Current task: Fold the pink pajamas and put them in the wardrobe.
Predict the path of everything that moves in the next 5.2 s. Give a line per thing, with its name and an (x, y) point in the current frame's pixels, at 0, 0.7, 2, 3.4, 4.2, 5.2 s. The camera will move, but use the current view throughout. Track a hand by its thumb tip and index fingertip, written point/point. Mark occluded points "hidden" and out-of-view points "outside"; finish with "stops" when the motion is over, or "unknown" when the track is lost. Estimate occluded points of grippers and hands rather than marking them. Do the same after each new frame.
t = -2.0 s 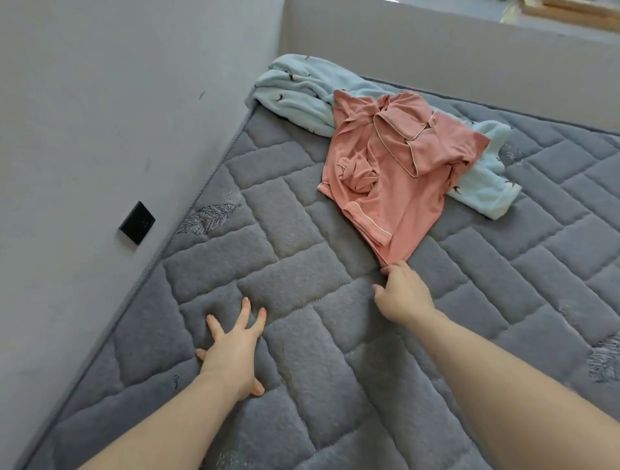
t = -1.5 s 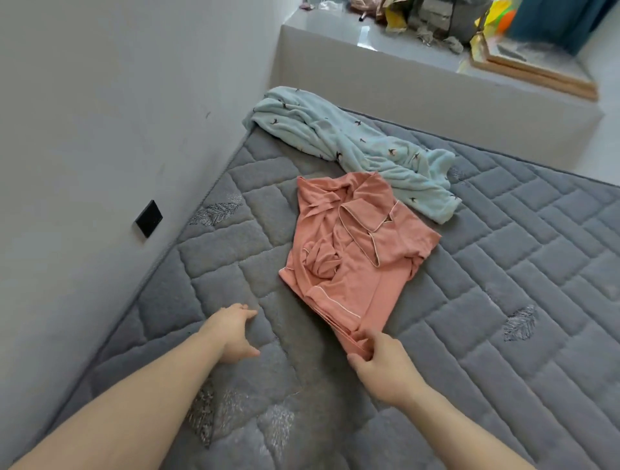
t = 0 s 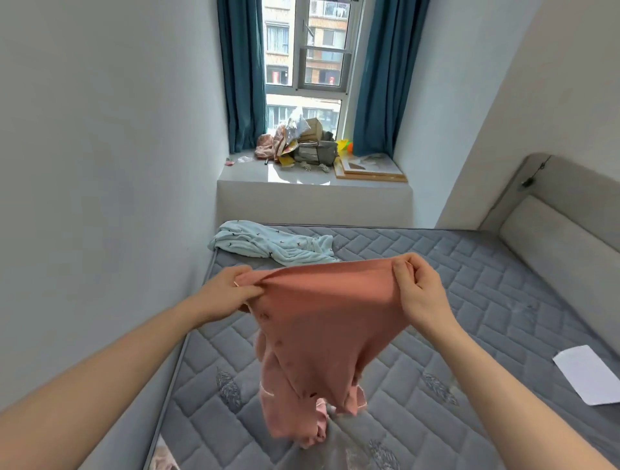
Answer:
pink pajama shirt: (320, 339) (327, 341) (354, 338) (303, 377) (306, 321) (319, 318)
left hand: (262, 291)/(254, 293) (286, 283)/(277, 282) (318, 309)/(309, 300) (345, 264)/(334, 277) (308, 227)/(300, 241) (291, 230)/(299, 236)
right hand: (395, 259)/(391, 274) (368, 222)/(374, 237) (458, 251)/(451, 265) (327, 378)/(341, 347) (354, 288)/(341, 283) (355, 318)/(356, 313)

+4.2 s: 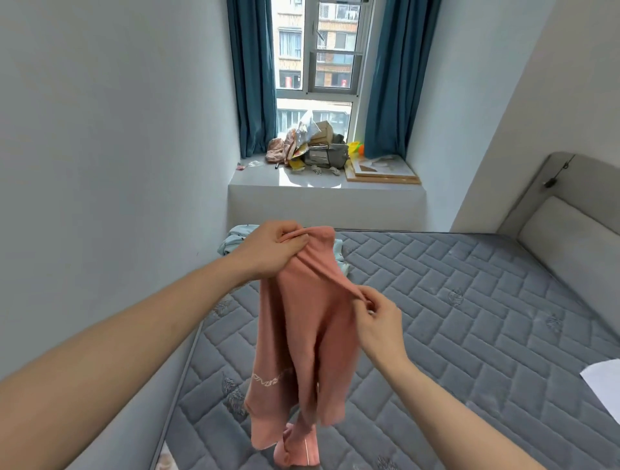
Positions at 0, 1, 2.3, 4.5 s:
pink pajama shirt: (305, 334) (321, 328) (319, 304) (340, 405)
left hand: (305, 236)/(297, 251) (290, 238)/(298, 244) (330, 207)/(331, 212) outside
right hand: (355, 300)/(342, 295) (358, 331)/(360, 325) (333, 322)/(340, 325) outside

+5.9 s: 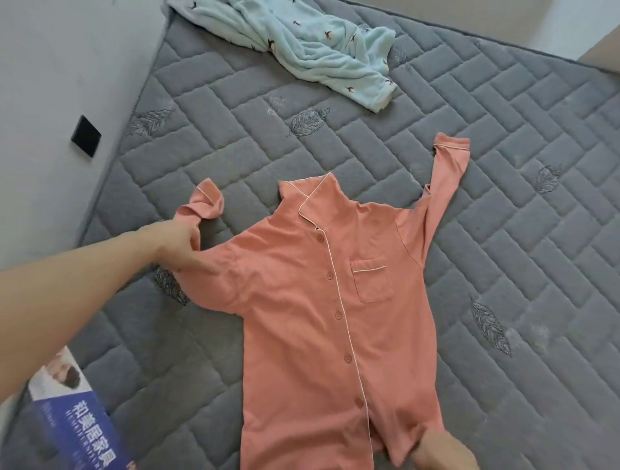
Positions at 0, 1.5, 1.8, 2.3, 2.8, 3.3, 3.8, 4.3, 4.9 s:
pink pajama shirt: (334, 325) (358, 324) (361, 321) (362, 309) (363, 300) (359, 295) (370, 289) (355, 309) (347, 333)
left hand: (219, 270)/(193, 260) (300, 363)/(295, 362) (310, 298)/(290, 296) (314, 267)/(314, 241) (337, 286)/(312, 232) (340, 295)/(308, 232) (343, 293)/(308, 231) (341, 296)/(310, 233) (338, 301)/(302, 252)
right hand: (382, 408)/(405, 411) (404, 368)/(398, 358) (368, 370)/(374, 359) (306, 358)/(311, 376) (425, 238)/(440, 236) (431, 181)/(456, 196) (414, 211)/(393, 202) (407, 286)/(414, 275) (363, 331)/(365, 306)

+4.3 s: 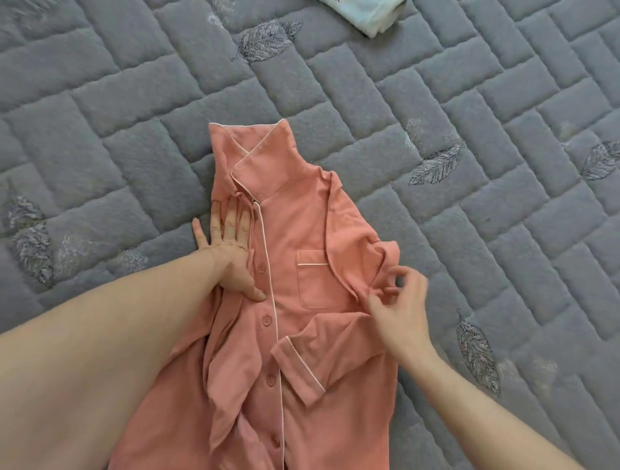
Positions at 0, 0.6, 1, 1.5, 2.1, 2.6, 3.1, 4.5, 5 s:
pink pajama shirt: (286, 320) (263, 356) (267, 361) (269, 350) (273, 339) (274, 319) (269, 325) (276, 382) (279, 347)
left hand: (273, 297)/(235, 203) (260, 308)/(218, 231) outside outside/(267, 451) outside (223, 201)/(203, 184) (234, 210)/(240, 203) outside (240, 364)/(255, 359)
right hand: (367, 295)/(379, 281) (285, 358)/(293, 321) outside/(372, 437) outside outside (301, 222)/(325, 196) (319, 197)/(305, 192) outside (346, 360)/(327, 366)

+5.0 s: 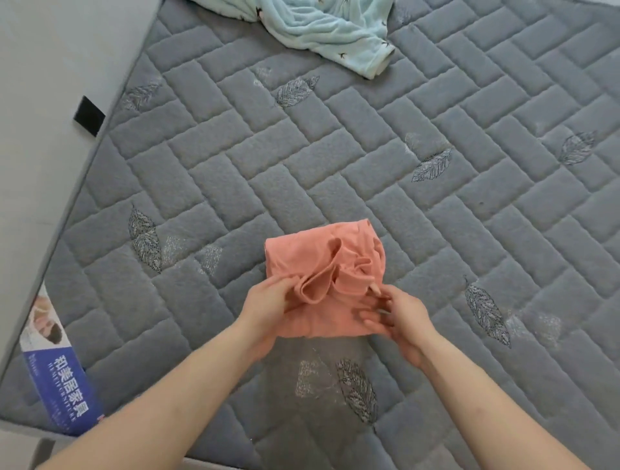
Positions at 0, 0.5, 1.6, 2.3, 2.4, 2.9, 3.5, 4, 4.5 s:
pink pajama shirt: (325, 281) (322, 268) (315, 331) (315, 326) (313, 326) (301, 438) hidden hidden hidden
left hand: (303, 288)/(312, 284) (301, 248)/(270, 223) (309, 293)/(311, 285) (293, 311)/(277, 283) (287, 308)/(285, 294) (266, 419)/(267, 326) unknown
right hand: (371, 291)/(359, 297) (341, 264)/(369, 227) (320, 313)/(324, 297) (339, 316)/(356, 282) (339, 314)/(345, 289) (377, 444)/(388, 410) unknown

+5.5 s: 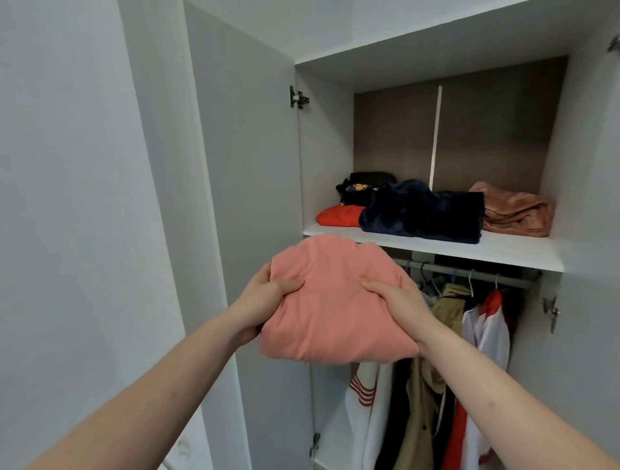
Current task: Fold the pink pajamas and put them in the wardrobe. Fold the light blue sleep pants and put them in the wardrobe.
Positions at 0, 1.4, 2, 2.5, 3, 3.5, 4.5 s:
pink pajama shirt: (335, 302) (489, 217) (498, 225) (504, 228) (502, 227) hidden hidden
left hand: (300, 283)/(294, 264) (462, 204)/(456, 187) (475, 207)/(474, 190) (430, 219)/(425, 210) (423, 214)/(421, 200) (312, 285)/(305, 266) unknown
right hand: (359, 282)/(370, 262) (504, 206)/(519, 201) (507, 212)/(527, 191) (486, 210)/(495, 210) (472, 212)/(480, 210) (330, 264)/(327, 252) unknown

